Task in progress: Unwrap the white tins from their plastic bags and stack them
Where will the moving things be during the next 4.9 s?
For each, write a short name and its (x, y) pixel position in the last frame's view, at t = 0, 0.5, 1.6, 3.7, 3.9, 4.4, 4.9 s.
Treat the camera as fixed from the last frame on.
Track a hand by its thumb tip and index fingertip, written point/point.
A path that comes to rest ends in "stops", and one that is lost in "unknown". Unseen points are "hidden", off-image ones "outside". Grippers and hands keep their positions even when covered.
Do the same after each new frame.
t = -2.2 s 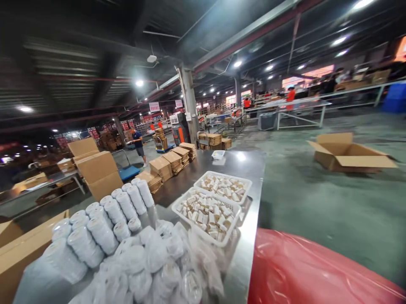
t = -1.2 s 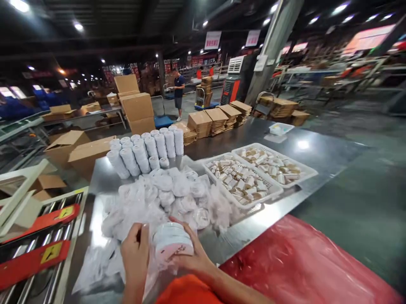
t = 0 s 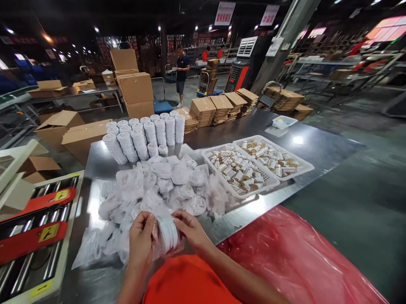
white round tin: (167, 234) (174, 225) hidden hidden hidden hidden hidden
clear bubble-wrap bag: (164, 235) (178, 212) hidden hidden hidden hidden hidden
clear bubble-wrap bag: hidden hidden (216, 188) (163, 219) (163, 223) (167, 223) (159, 218)
left hand: (154, 213)/(152, 222) (172, 203)/(172, 203) (161, 171)/(164, 162) (151, 210)/(147, 215) (163, 213)/(158, 225) (148, 210)/(147, 210) (141, 220)/(136, 222)
right hand: (174, 218)/(172, 219) (183, 184)/(186, 184) (220, 184)/(220, 185) (166, 219)/(180, 216) (157, 238)/(171, 228) (178, 208)/(180, 214) (176, 198)/(180, 205)

